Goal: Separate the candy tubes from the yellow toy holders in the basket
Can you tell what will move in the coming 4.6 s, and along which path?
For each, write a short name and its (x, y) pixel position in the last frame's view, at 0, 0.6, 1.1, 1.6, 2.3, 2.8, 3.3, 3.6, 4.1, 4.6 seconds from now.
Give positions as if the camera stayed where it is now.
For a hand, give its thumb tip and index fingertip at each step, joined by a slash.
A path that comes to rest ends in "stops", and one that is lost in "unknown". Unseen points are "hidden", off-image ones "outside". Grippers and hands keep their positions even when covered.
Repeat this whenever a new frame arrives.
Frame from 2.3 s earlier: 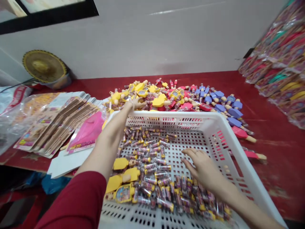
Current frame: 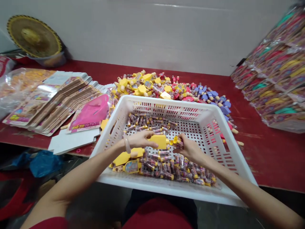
yellow toy holder: (158, 141) (166, 141) (163, 144) (165, 128) hidden hidden hidden hidden hidden hidden
yellow toy holder: (137, 153) (137, 153) (137, 153) (137, 153) (142, 152) (154, 142) (162, 149) (161, 152) stops
candy tube with yellow cap: (174, 143) (175, 147) (175, 151) (174, 135) hidden hidden hidden hidden hidden hidden
bunch of yellow-capped candy tubes: (179, 141) (183, 160) (182, 158) (190, 131) (182, 145) (181, 144) (181, 159) (179, 155) (177, 151) (175, 154)
left hand: (158, 146)/(156, 141) (164, 149)/(162, 149) (163, 153)/(161, 152) (158, 131)/(159, 126) (145, 151)/(144, 144) (153, 150)/(151, 138) (167, 154)/(167, 149) (166, 157)/(165, 152) (164, 155)/(162, 151) (165, 156)/(161, 155)
right hand: (174, 150)/(176, 141) (183, 151)/(176, 147) (180, 155)/(174, 151) (182, 136)/(183, 141) (178, 146)/(175, 143) (175, 146)/(174, 146) (180, 154)/(174, 147) (176, 156)/(173, 153) (174, 154)/(172, 152) (176, 154)/(169, 147)

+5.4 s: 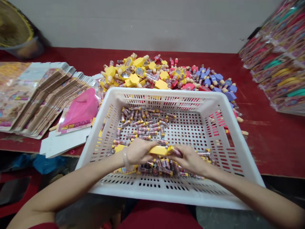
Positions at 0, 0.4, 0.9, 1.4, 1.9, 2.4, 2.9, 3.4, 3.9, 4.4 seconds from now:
yellow toy holder: (159, 151) (157, 152) (150, 152) (156, 157) (161, 160) (156, 159) (155, 137) (156, 66) stops
yellow toy holder: (119, 148) (119, 148) (119, 148) (119, 148) (119, 148) (119, 148) (119, 148) (119, 148) (160, 134) (159, 146)
candy tube with yellow cap: hidden hidden hidden (170, 157) (174, 164) (170, 161) (168, 136) hidden hidden hidden
candy tube with yellow cap: hidden hidden hidden hidden hidden hidden hidden (173, 148) (176, 141) (174, 148)
left hand: (157, 155)/(158, 151) (160, 159)/(158, 154) (153, 159)/(149, 153) (159, 157)/(157, 167) (158, 159)/(161, 154) (159, 169)/(157, 160) (154, 140)/(151, 134) (138, 140)/(143, 136) (158, 131)/(149, 129) (159, 154)/(159, 146)
right hand: (170, 156)/(170, 156) (173, 156)/(167, 152) (176, 148)/(177, 144) (169, 161)/(166, 153) (168, 161)/(173, 169) (167, 165)/(166, 160) (175, 134)/(173, 139) (170, 148)/(173, 150) (176, 144)/(171, 137) (173, 152)/(170, 144)

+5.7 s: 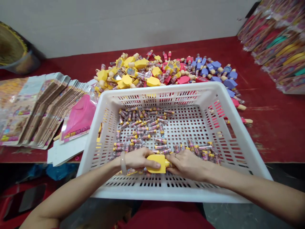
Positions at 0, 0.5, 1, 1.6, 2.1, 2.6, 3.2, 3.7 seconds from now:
yellow toy holder: (156, 163) (159, 166) (163, 164) (132, 78) (141, 65) stops
yellow toy holder with picture: (128, 172) (128, 172) (128, 172) (128, 172) (136, 163) (160, 150) (164, 154) (162, 152)
candy tube with yellow cap: (170, 164) (173, 162) (177, 165) (145, 65) hidden hidden hidden hidden
candy tube with yellow cap: hidden hidden hidden hidden (173, 136) (173, 146) (177, 155) (175, 152)
left hand: (162, 167)/(159, 168) (163, 161)/(162, 175) (163, 172)/(161, 159) (141, 92)/(133, 85) (143, 162)/(136, 155) (164, 153)/(160, 149) (161, 154)/(165, 148) (158, 153)/(163, 146)
right hand: (168, 166)/(168, 160) (177, 158)/(175, 160) (174, 179)/(176, 173) (186, 134)/(190, 132) (175, 139)/(174, 133) (174, 146)/(173, 144) (172, 160)/(173, 159) (171, 158)/(173, 159)

